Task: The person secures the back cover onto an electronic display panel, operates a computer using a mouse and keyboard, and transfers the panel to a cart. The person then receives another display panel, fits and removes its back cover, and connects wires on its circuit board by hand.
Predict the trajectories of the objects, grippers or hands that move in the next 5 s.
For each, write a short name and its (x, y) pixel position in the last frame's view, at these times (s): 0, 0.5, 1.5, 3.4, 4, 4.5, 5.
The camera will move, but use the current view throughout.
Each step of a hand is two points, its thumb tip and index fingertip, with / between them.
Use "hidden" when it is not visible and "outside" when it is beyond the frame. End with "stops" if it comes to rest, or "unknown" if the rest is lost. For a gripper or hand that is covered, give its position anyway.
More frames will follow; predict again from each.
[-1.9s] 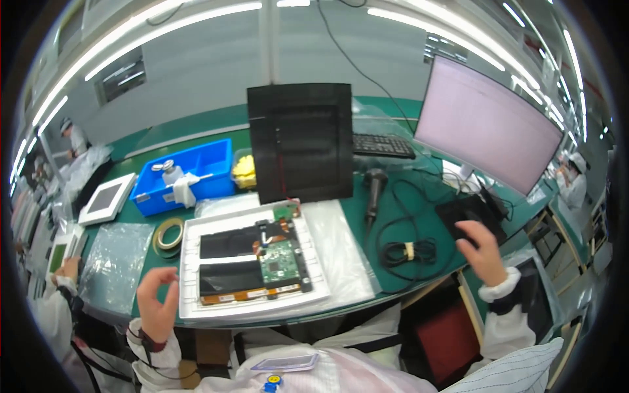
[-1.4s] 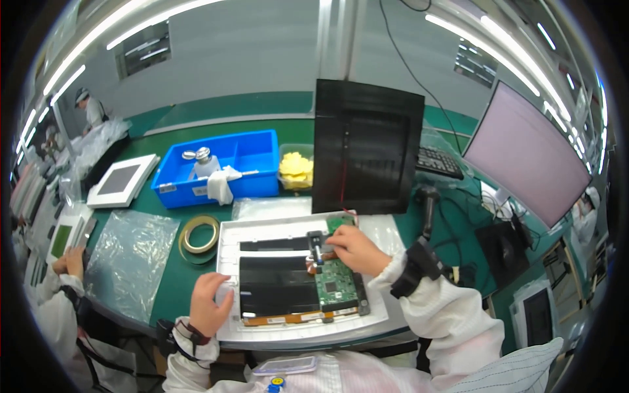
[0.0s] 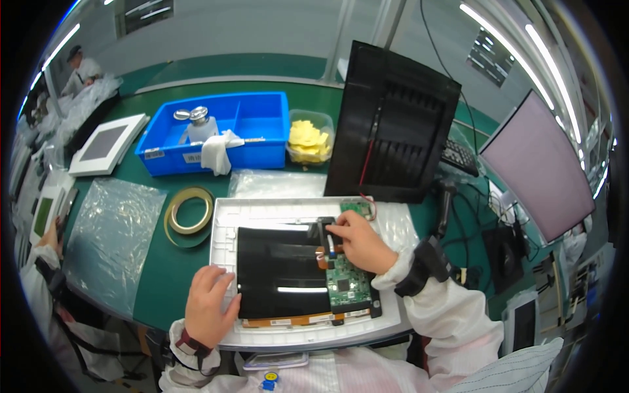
right hand: (344, 240)/(330, 231) (345, 240)/(332, 230) (348, 240)/(331, 231) (364, 253)/(360, 242) (337, 248)/(333, 232) unknown

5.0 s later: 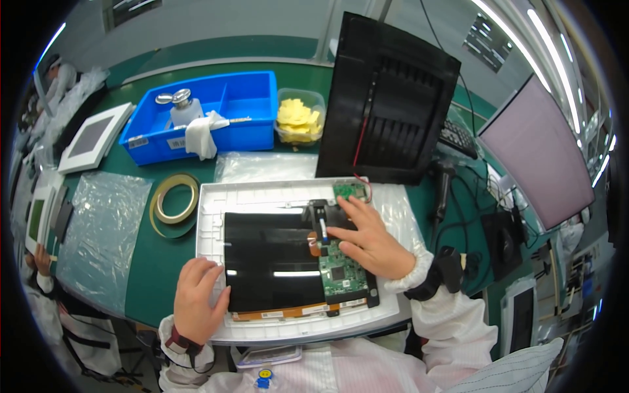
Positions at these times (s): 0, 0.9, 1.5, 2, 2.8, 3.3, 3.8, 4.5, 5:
black plastic back cover: (386, 101) (386, 101) (375, 106) (396, 110) (342, 250) (299, 252) (266, 249) (289, 251) (293, 249)
white-framed display panel with circuit board: hidden (291, 261) (288, 258) (295, 253) (333, 314) (293, 258) stops

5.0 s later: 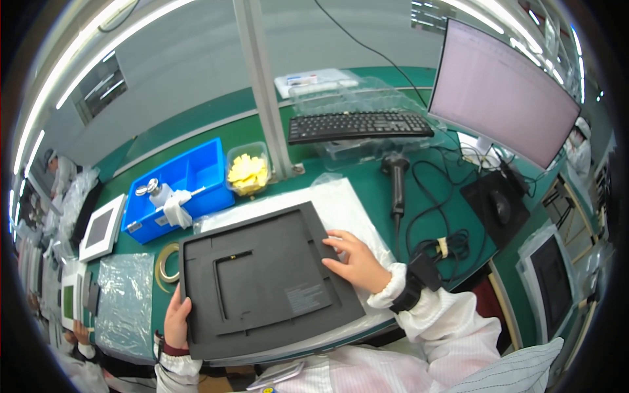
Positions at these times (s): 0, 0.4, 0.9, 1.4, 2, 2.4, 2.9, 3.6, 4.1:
black plastic back cover: (264, 281) (264, 281) (270, 283) (274, 286) (279, 292) (276, 287) (276, 284) (271, 274) (271, 274)
right hand: (326, 263)/(324, 242) (326, 268)/(325, 245) (326, 273)/(326, 246) (334, 288)/(330, 242) (355, 311)/(325, 254) (359, 330)/(338, 280) (355, 331)/(343, 289) (386, 312)/(382, 275) (543, 172)/(545, 170)

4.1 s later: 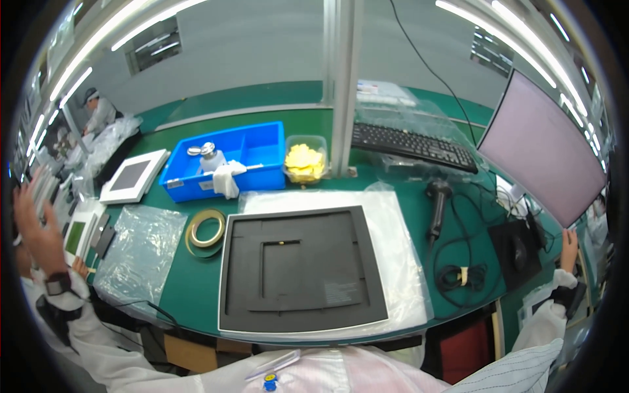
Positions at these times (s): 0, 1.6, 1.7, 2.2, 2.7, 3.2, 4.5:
right hand: (566, 234)/(568, 233) (509, 255)/(519, 245) stops

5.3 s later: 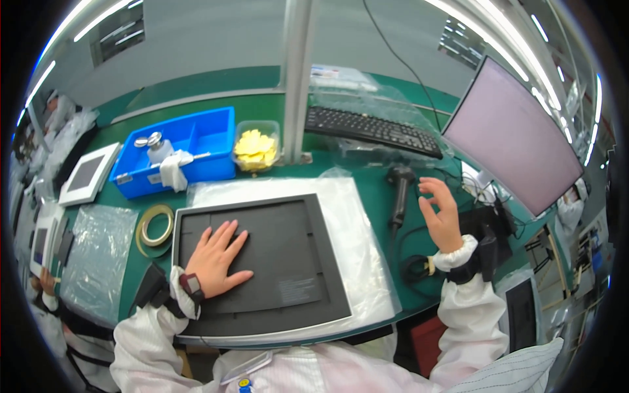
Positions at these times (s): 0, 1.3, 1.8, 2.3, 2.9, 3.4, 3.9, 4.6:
left hand: (249, 275)/(242, 234) (281, 339)/(298, 308) (277, 344)/(293, 307) (276, 339)/(293, 305) (274, 338)/(290, 307) (279, 330)/(296, 300) (277, 331)/(294, 301) (272, 334)/(288, 305)
right hand: (423, 200)/(422, 187) (427, 173)/(425, 165) (432, 153)/(427, 148) (433, 163)/(429, 154) (430, 156)/(427, 146) (428, 154)/(424, 146) stops

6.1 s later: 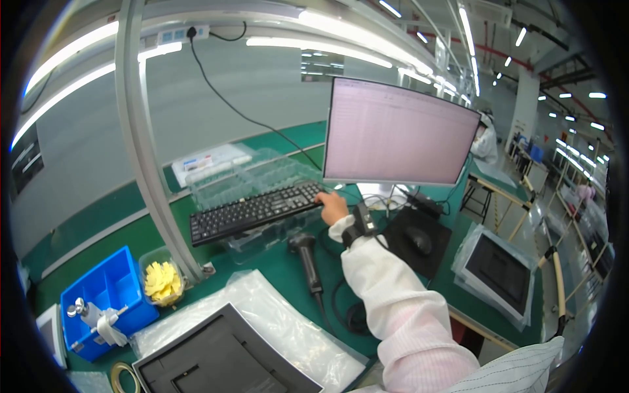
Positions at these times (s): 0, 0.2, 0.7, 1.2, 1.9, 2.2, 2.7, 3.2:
right hand: (325, 207)/(316, 201) (325, 206)/(315, 201) (325, 207)/(316, 201) (346, 215)/(337, 207) (409, 245)/(414, 236) (406, 245)/(412, 232) stops

